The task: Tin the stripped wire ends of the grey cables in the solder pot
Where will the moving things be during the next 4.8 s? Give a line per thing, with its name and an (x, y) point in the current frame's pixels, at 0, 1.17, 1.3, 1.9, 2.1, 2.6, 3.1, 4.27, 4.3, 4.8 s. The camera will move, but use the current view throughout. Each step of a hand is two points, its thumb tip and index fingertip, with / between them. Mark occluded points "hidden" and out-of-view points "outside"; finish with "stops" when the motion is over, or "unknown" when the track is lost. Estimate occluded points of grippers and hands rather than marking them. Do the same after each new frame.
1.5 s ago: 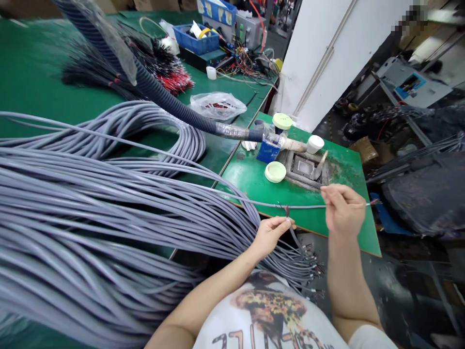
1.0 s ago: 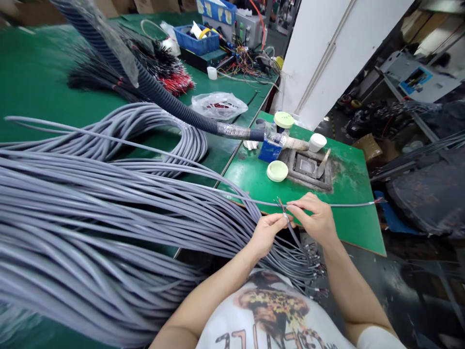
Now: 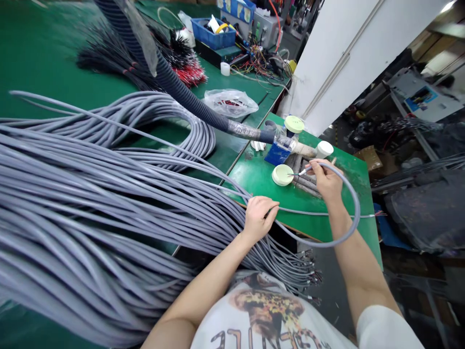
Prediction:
grey cable with stripped ends: (349, 233) (339, 217) (335, 215) (329, 206) (328, 205) (344, 264) (328, 290) (343, 292) (341, 288) hidden
grey cable with stripped ends: (302, 212) (302, 212) (302, 212) (302, 212) (302, 212) (302, 212) (302, 212) (329, 216) (328, 215) (346, 250)
left hand: (278, 210)/(281, 206) (276, 213)/(281, 208) (276, 213)/(280, 208) (276, 213)/(281, 208) (276, 212)/(281, 208) (303, 225)/(311, 229) (310, 235)/(314, 243) (313, 221)/(314, 215) (311, 219)/(312, 213) (315, 255)/(313, 256)
right hand: (314, 163)/(309, 163) (316, 152)/(312, 156) (325, 153)/(321, 157) (323, 156)/(322, 160) (323, 156)/(321, 160) (322, 235)/(323, 225) (314, 269)/(315, 261) (361, 296)/(351, 278) (362, 298)/(351, 281) (376, 236)/(360, 223)

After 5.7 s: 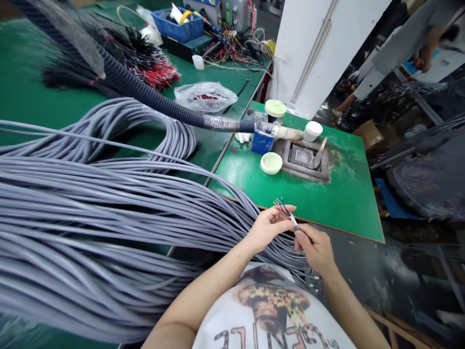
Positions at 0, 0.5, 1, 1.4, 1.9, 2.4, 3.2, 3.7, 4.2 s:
grey cable with stripped ends: (297, 230) (295, 226) (289, 226) (308, 257) (315, 261) (306, 258) (312, 233) (312, 201) (311, 201)
left hand: (294, 223)/(294, 213) (278, 210)/(279, 207) (283, 204)/(280, 201) (289, 222)/(294, 218) (292, 231)/(302, 230) (288, 223)/(291, 221) (278, 202)/(276, 200) stops
right hand: (297, 232)/(289, 233) (292, 231)/(287, 228) (287, 231)/(283, 228) (297, 217)/(291, 233) (302, 222)/(293, 226) (302, 219)/(296, 223) (287, 191)/(288, 194) (277, 157)/(282, 161) (276, 160)/(279, 162)

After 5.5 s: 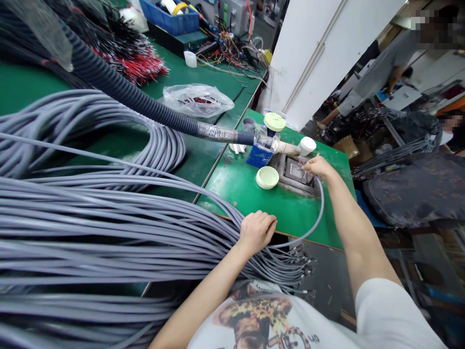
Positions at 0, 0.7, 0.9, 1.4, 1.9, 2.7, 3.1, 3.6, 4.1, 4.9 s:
grey cable with stripped ends: (320, 217) (311, 219) (315, 217) (318, 215) (315, 216) (310, 266) (310, 277) (298, 282) (295, 287) (296, 281)
left hand: (275, 223)/(275, 222) (276, 224)/(275, 224) (276, 224)/(275, 224) (275, 224)/(276, 224) (275, 225)/(275, 224) (285, 226)/(283, 225) (286, 237)/(289, 233) (293, 251)/(295, 250) (294, 256)/(298, 255) (296, 256)/(294, 262)
right hand: (301, 169)/(306, 172) (272, 175)/(275, 176) (280, 172)/(284, 174) (303, 172)/(305, 173) (302, 173)/(304, 172) (293, 228)/(291, 230) (300, 246)/(292, 227) (300, 241)/(292, 239) (299, 232)/(299, 240) (289, 233)/(289, 240)

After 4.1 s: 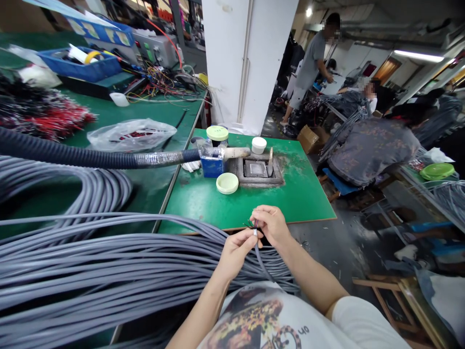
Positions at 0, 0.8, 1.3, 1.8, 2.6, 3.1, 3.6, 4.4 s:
grey cable with stripped ends: (260, 260) (259, 255) (259, 249) (255, 251) (265, 243) (277, 203) (271, 202) hidden
left hand: (256, 235)/(261, 234) (256, 235)/(259, 241) (256, 236)/(255, 241) (246, 229)/(248, 229) (234, 217)/(239, 213) (214, 214)/(216, 210) stops
right hand: (252, 214)/(254, 220) (244, 218)/(248, 224) (248, 218)/(252, 228) (257, 217)/(251, 218) (249, 224)/(238, 220) (237, 165)/(234, 164) (229, 165)/(227, 165) unknown

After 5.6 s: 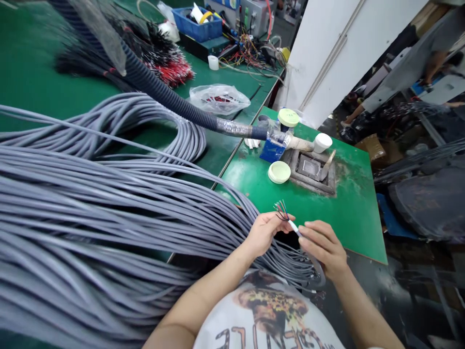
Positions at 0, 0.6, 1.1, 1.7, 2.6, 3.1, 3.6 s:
grey cable with stripped ends: (317, 264) (311, 277) (311, 280) (310, 280) (309, 284) stops
left hand: (284, 215)/(293, 220) (295, 232)/(298, 236) (296, 233)/(298, 237) (296, 233)/(298, 237) (296, 234)/(298, 238) (298, 236)/(298, 240) (297, 244)/(300, 236)
right hand: (306, 249)/(301, 243) (307, 264)/(300, 262) (306, 265)/(302, 262) (304, 265)/(300, 261) (303, 266)/(300, 262) (302, 269)/(300, 264) (301, 270)/(300, 263)

